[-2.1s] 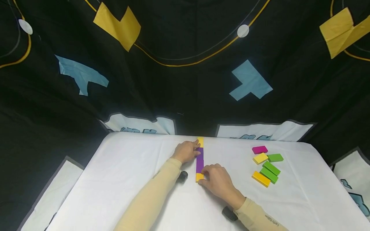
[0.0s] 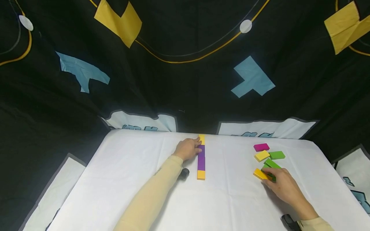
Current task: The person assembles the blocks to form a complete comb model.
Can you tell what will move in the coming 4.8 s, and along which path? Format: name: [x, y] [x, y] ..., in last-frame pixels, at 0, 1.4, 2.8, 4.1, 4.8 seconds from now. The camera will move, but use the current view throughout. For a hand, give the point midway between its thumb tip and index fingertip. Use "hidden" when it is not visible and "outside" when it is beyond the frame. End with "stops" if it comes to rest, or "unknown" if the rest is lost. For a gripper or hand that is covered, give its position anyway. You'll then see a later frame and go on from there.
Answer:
long orange block: [261, 175] [261, 179] [255, 176] [221, 187] [209, 190]
right hand: [257, 175] [253, 179] [247, 177] [213, 187] [202, 190]

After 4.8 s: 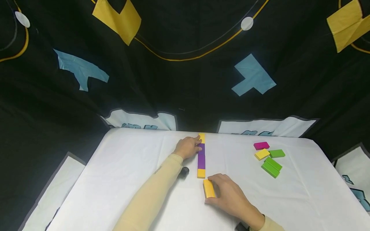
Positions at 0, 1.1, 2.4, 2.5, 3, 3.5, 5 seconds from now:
long orange block: [209, 189] [203, 189] [201, 188] stops
right hand: [202, 188] [196, 190] [198, 190] [198, 190] [197, 188] [198, 185] [259, 160]

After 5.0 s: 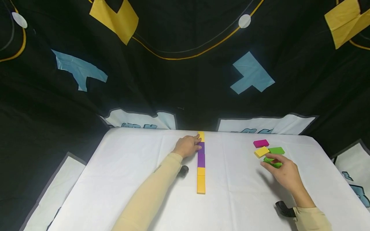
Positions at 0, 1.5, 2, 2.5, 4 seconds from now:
green block: [268, 166] [260, 166] [260, 166] [260, 166] [235, 176]
right hand: [258, 158] [257, 168] [254, 165] [254, 166] [229, 175]

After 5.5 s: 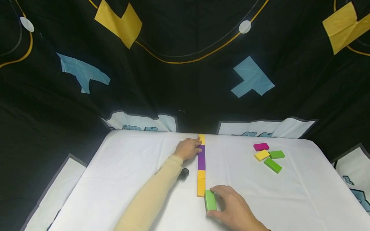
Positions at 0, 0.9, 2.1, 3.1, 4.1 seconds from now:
green block: [210, 201] [201, 208] [201, 210] [201, 206] [202, 206]
right hand: [203, 201] [194, 209] [196, 210] [197, 206] [231, 163]

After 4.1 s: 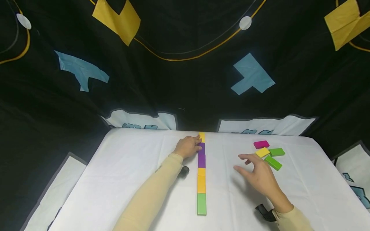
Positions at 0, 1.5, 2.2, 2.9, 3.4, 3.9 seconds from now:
magenta block: [261, 144] [261, 144] [261, 144] [262, 143] [257, 139] [247, 138]
right hand: [232, 161] [258, 137] [256, 144] [257, 143] [252, 139] [243, 137]

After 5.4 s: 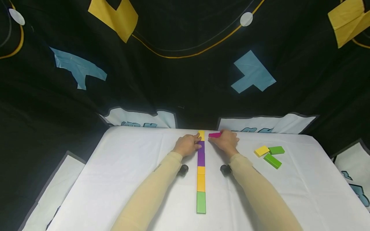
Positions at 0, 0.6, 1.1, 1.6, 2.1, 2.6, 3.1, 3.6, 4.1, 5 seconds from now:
right hand: [211, 136] [212, 134] [212, 135] [211, 134] [210, 134] [213, 132] [229, 132] [246, 136] [254, 144] [254, 148]

